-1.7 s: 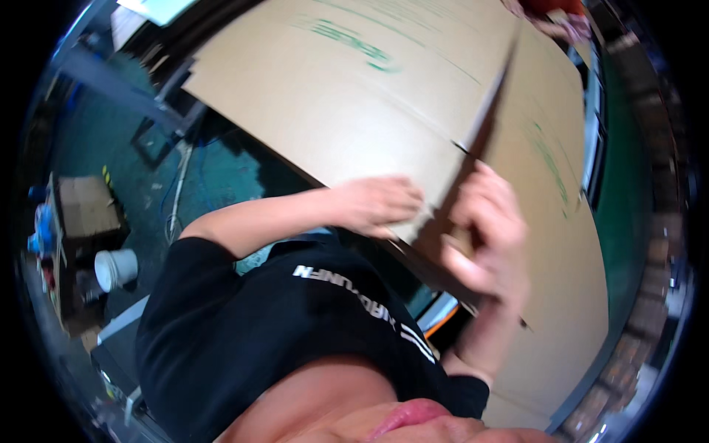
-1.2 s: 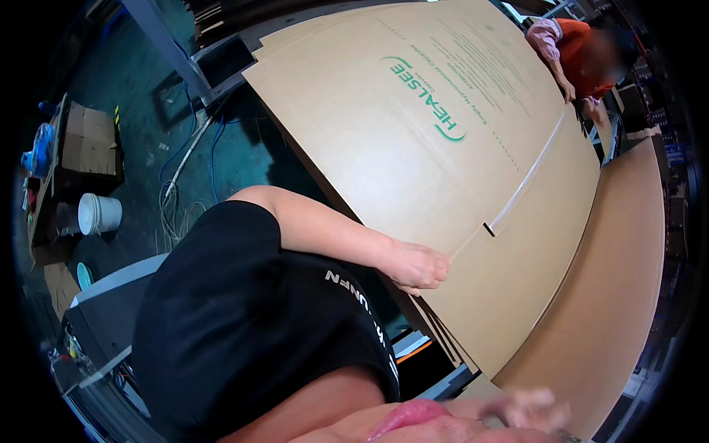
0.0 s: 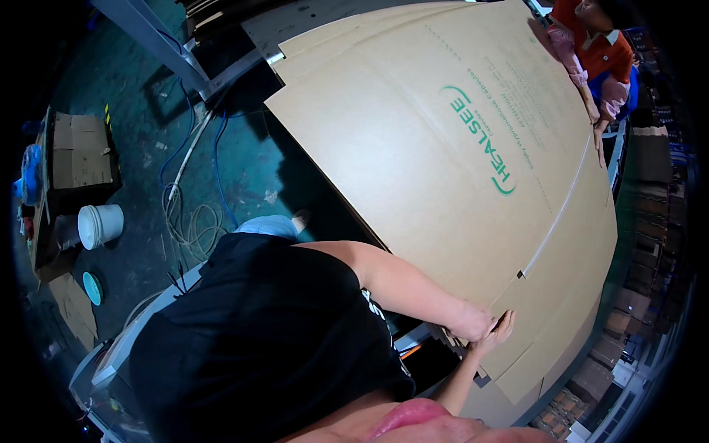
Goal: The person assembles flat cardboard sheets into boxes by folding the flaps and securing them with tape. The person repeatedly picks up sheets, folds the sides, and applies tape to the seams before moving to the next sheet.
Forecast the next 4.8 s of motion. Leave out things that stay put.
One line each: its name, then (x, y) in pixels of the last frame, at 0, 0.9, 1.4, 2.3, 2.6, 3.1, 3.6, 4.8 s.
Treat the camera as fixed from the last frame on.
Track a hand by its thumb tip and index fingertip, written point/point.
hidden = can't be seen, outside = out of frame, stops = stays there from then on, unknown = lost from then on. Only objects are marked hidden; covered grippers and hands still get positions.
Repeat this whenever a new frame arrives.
HEALSEE printed cardboard box blank: (487, 199) (484, 210) (478, 205) (462, 183) (447, 189) (430, 203) (444, 185) (539, 213)
HEALSEE printed cardboard box blank: hidden outside outside outside outside outside outside (571, 372)
left hand: (462, 330)/(466, 328) (443, 296)/(450, 293) (435, 289)/(447, 287) (439, 294)/(470, 280) (444, 293)/(462, 290) (449, 298)/(456, 297) (445, 295)/(465, 281) (369, 247)/(381, 230)
right hand: (497, 317)/(510, 311) (506, 389)/(503, 386) (519, 356)/(536, 345) (547, 317)/(543, 316) (549, 310)/(539, 305) (555, 316)/(545, 323) (554, 307)/(545, 309) (529, 345)/(533, 341)

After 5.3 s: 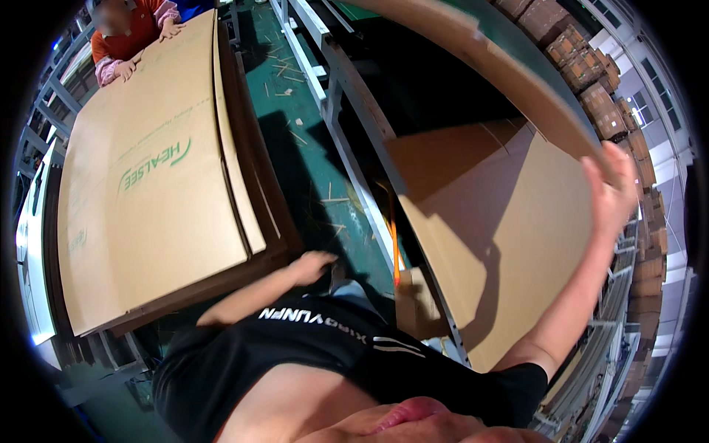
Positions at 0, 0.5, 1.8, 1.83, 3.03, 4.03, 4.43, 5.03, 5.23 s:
HEALSEE printed cardboard box blank: (498, 66) (512, 93) (98, 420) (95, 394) (128, 229) (80, 257) (79, 249) (72, 244) (82, 253)
left hand: (323, 271)/(335, 258) (418, 165)/(432, 169) (51, 216)/(65, 199) (50, 234)/(61, 219) (132, 228)/(125, 215) (144, 298)/(136, 280) (146, 301)/(139, 291) (144, 306)/(139, 305) (145, 303)/(138, 305)

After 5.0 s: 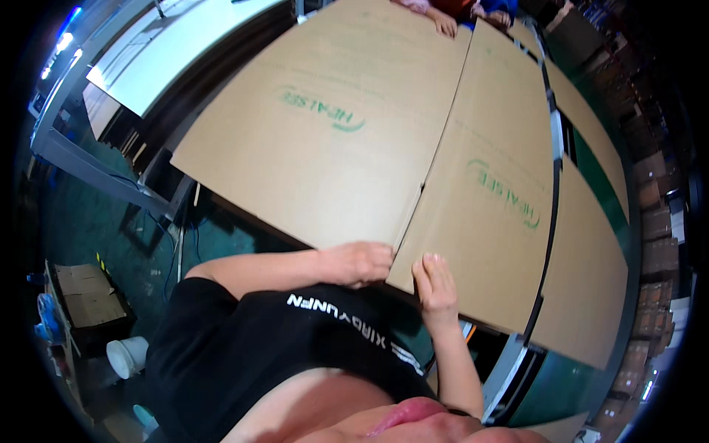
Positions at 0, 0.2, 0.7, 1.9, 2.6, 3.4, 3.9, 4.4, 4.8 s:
HEALSEE printed cardboard box blank: (393, 155) (391, 175) (408, 173) (405, 177) (386, 166) (380, 176) (377, 181) (377, 187) (381, 187)
left hand: (376, 281)/(370, 275) (383, 281)/(376, 277) (381, 282)/(376, 277) (386, 284)/(385, 266) (383, 284)/(385, 270) (389, 282)/(390, 278) (389, 276)/(383, 275) (375, 285)/(377, 282) (380, 277)/(387, 261)
right hand: (423, 276)/(421, 264) (421, 286)/(417, 264) (397, 284)/(399, 262) (410, 283)/(418, 263) (503, 308)/(523, 281) (412, 285)/(413, 262) (410, 284)/(411, 258) (405, 285)/(401, 262) (396, 282)/(393, 246)

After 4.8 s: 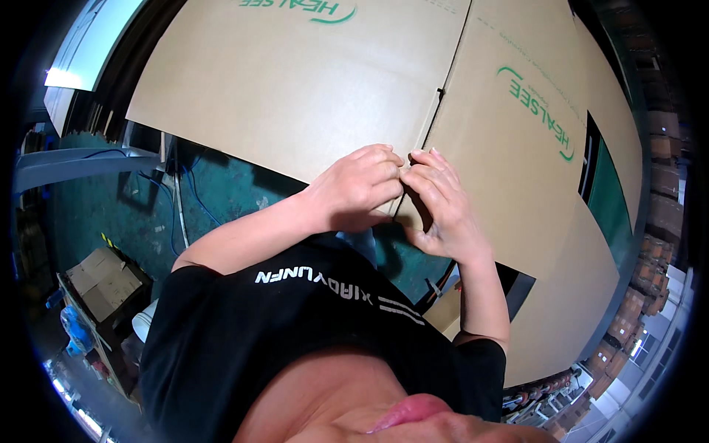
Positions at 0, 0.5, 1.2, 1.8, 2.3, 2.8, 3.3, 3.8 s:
HEALSEE printed cardboard box blank: (382, 94) (394, 87) (440, 53) (439, 39) (489, 90) stops
HEALSEE printed cardboard box blank: (559, 288) (559, 288) (601, 252) (625, 238) (632, 317) (628, 300) (599, 262) (617, 293)
left hand: (392, 211)/(399, 192) (383, 212)/(413, 166) (313, 179)/(341, 135) (315, 220)/(315, 185) (559, 300)/(570, 306) (562, 276)/(562, 280) (575, 241)/(574, 237) (618, 273)/(619, 261)
right hand: (411, 216)/(406, 174) (395, 216)/(409, 151) (528, 282)/(545, 274) (580, 239)/(582, 233) (606, 374)/(611, 378) unknown

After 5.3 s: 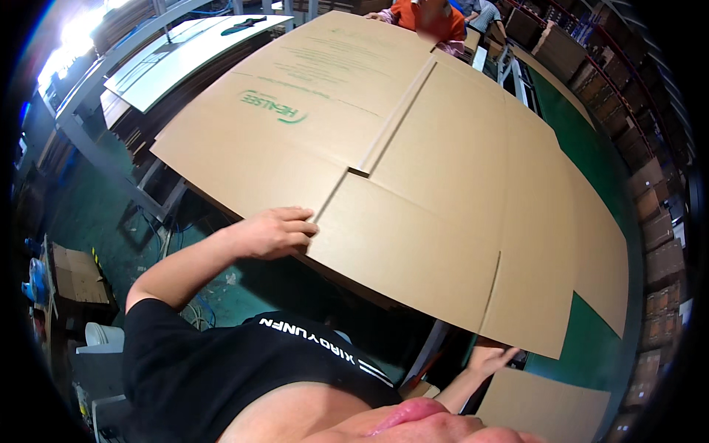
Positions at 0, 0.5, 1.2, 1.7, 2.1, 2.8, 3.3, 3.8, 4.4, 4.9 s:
HEALSEE printed cardboard box blank: (388, 166) (361, 160) (290, 142) (312, 142) (318, 134) (321, 135) (326, 145) (318, 153) (369, 158) (413, 164)
HEALSEE printed cardboard box blank: hidden hidden hidden hidden hidden (521, 364) (521, 364) (521, 364) (521, 364) (533, 349)
left hand: (298, 250)/(307, 243) (284, 227)/(289, 218) (290, 227)/(299, 205) (290, 228)/(307, 204) (290, 239)/(310, 215) (298, 216)/(305, 210) (301, 220)/(307, 213) (289, 229)/(312, 207) (268, 218)/(291, 195) (415, 290)/(431, 287)
right hand: (516, 344)/(513, 324) (597, 300)/(606, 292) (355, 249)/(342, 218) (495, 212)/(497, 212) (509, 200)/(505, 211) (510, 199)/(502, 213) (515, 206)/(513, 225) (508, 199)/(511, 222) (474, 197)/(472, 205) (458, 433)/(454, 438)

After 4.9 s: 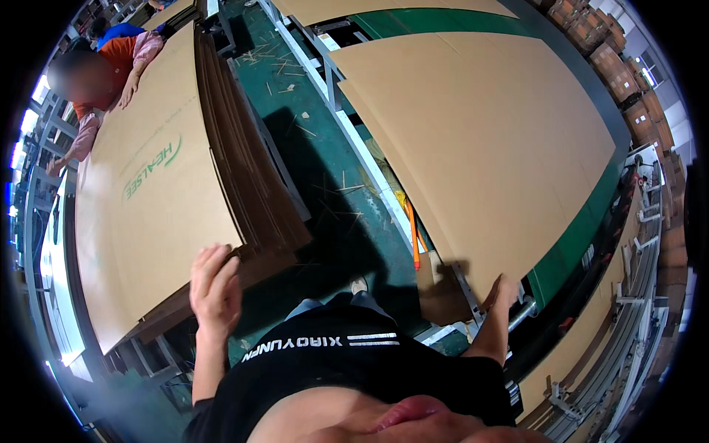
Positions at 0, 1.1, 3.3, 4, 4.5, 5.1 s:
HEALSEE printed cardboard box blank: (482, 144) (447, 59) (125, 250) (95, 292) (96, 284) (125, 239)
left hand: (230, 272)/(233, 258) (395, 171)/(387, 169) (168, 322)/(159, 305) (160, 316)/(152, 304) (159, 314)/(141, 289) (152, 315)/(141, 292)
right hand: (501, 273)/(503, 278) (552, 118)/(532, 101) (389, 190)/(364, 185) (151, 267)/(137, 256) (181, 279)/(167, 255) (261, 78)/(270, 86)

